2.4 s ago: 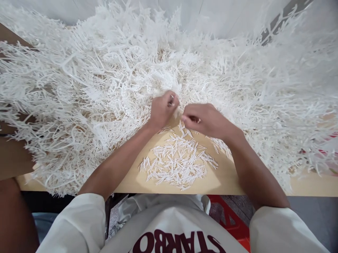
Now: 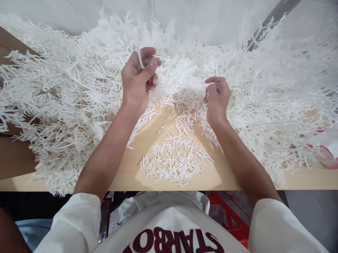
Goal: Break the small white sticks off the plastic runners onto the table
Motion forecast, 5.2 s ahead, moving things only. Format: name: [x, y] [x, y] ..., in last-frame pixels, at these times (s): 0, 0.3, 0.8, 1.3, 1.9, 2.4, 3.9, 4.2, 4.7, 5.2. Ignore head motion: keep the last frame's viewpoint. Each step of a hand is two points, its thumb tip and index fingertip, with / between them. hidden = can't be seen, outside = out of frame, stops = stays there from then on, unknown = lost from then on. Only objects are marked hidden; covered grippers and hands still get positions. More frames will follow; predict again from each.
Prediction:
white branched plastic runner: [156, 69] [168, 87] [162, 87] [162, 85] [174, 96] [172, 95] [178, 94] [177, 91] [183, 98] [185, 102]
left hand: [157, 58]/[155, 55] [169, 67]/[168, 64] [159, 70]/[152, 68] [165, 70]/[164, 75] [171, 87]/[174, 90] [182, 90]/[167, 91] [188, 93]/[179, 96] [188, 92]/[179, 91] [184, 99]/[182, 101] [180, 105]/[183, 106]
right hand: [210, 83]/[204, 80] [197, 86]/[189, 84] [199, 91]/[204, 90] unknown

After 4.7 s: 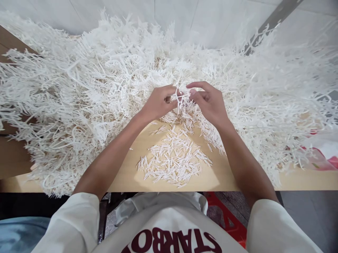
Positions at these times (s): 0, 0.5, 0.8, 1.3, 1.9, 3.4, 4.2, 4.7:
white branched plastic runner: [182, 100] [184, 104] [187, 109] [185, 105] [178, 102] [180, 104] [169, 96] [175, 102]
left hand: [184, 101]/[181, 102] [179, 106]/[182, 107] [176, 110]/[182, 114] [187, 105]/[179, 111] [183, 98]/[174, 106] [191, 105]/[179, 108] [179, 88]/[173, 93] [182, 92]/[175, 101]
right hand: [193, 92]/[186, 91] [189, 95]/[189, 97] [222, 75]/[216, 84] [189, 99]/[188, 105] [189, 104]/[199, 113] [191, 106]/[203, 113] [191, 94]/[188, 91] [181, 117]/[190, 124]

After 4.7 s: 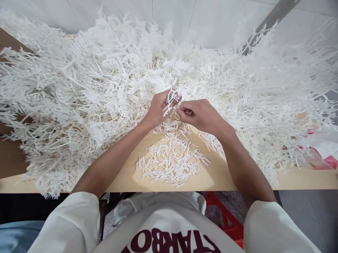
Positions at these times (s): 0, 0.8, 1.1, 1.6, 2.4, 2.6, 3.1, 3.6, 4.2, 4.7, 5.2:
white branched plastic runner: [172, 102] [171, 102] [167, 101] [169, 103] [169, 99] [159, 93] [171, 101] [166, 97] [172, 102] [165, 100] [169, 101]
left hand: [179, 92]/[172, 101] [179, 99]/[175, 104] [174, 92]/[170, 100] unknown
right hand: [178, 117]/[187, 124] [181, 106]/[188, 111] [183, 118]/[194, 124] [179, 101]/[178, 106] [191, 122]/[201, 127] [198, 105]/[196, 110] [186, 97]/[187, 103] [186, 105]/[189, 109] [183, 99]/[189, 106] [188, 100]/[185, 97] [180, 117]/[181, 122]

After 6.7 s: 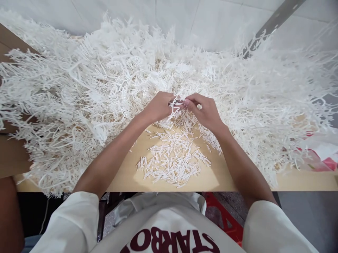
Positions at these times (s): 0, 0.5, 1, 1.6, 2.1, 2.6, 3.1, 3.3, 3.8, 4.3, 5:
white branched plastic runner: [175, 107] [177, 108] [168, 100] [166, 97] [173, 102] [163, 97] [172, 95] [171, 94] [176, 94] [173, 97] [175, 103]
left hand: [184, 107]/[177, 111] [190, 108]/[180, 112] [182, 96]/[176, 102] [182, 87]/[176, 96] [186, 89]/[184, 94] [169, 71]/[177, 85] [188, 101]/[180, 99] [185, 96]/[177, 93] [185, 99]/[184, 92] [191, 101]/[182, 102] [193, 108]/[187, 112]
right hand: [184, 103]/[183, 105] [192, 108]/[194, 112] [195, 94]/[192, 96] [185, 105]/[188, 113] [186, 99]/[185, 102] [184, 103]/[182, 101] [186, 101]/[186, 84] [184, 104]/[185, 92] [187, 101]/[191, 97] [189, 97]/[188, 91] [198, 91]/[198, 88]

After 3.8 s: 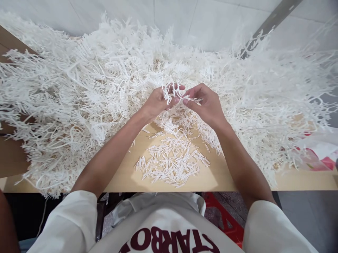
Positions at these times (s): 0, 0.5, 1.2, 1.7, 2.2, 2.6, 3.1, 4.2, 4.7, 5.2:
white branched plastic runner: [174, 94] [171, 97] [173, 103] [173, 104] [178, 106] [173, 102] [177, 108] [174, 111] [166, 101] [162, 98]
left hand: [183, 98]/[182, 92] [189, 100]/[180, 101] [190, 108]/[185, 112] [187, 104]/[178, 110] [179, 104]/[174, 110] [188, 104]/[179, 110] [180, 112]/[178, 114] [176, 114]/[174, 115] [176, 102]/[173, 106] [168, 101]/[167, 104]
right hand: [185, 101]/[189, 97] [187, 97]/[186, 91] [196, 91]/[196, 88] [182, 98]/[179, 102] [183, 108]/[191, 118] [186, 98]/[184, 102] [185, 106]/[195, 113] [184, 114]/[189, 116] [182, 103]/[178, 101] [178, 127]/[180, 131]

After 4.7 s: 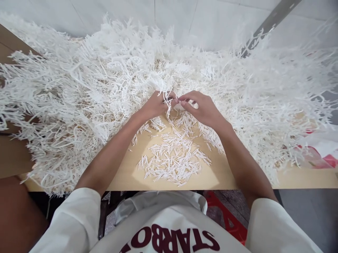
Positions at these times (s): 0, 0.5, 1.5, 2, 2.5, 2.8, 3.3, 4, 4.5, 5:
white branched plastic runner: [167, 100] [164, 97] [172, 102] [164, 94] [160, 90] [159, 89] [165, 94] [155, 88] [160, 92] [162, 93]
left hand: [177, 101]/[175, 105] [169, 101]/[169, 103] [178, 107]/[175, 109] [177, 92]/[169, 100] [170, 88]/[166, 96] [175, 82]/[169, 95] [181, 87]/[176, 97] [166, 77]/[166, 89] [174, 81]/[172, 95] unknown
right hand: [184, 102]/[180, 101] [180, 126]/[183, 130] [184, 110]/[182, 118] [184, 102]/[181, 96] [168, 128]/[168, 131] [200, 88]/[196, 72] [182, 103]/[191, 112] [172, 119]/[183, 127] [192, 91]/[186, 99] [166, 128]/[175, 133]

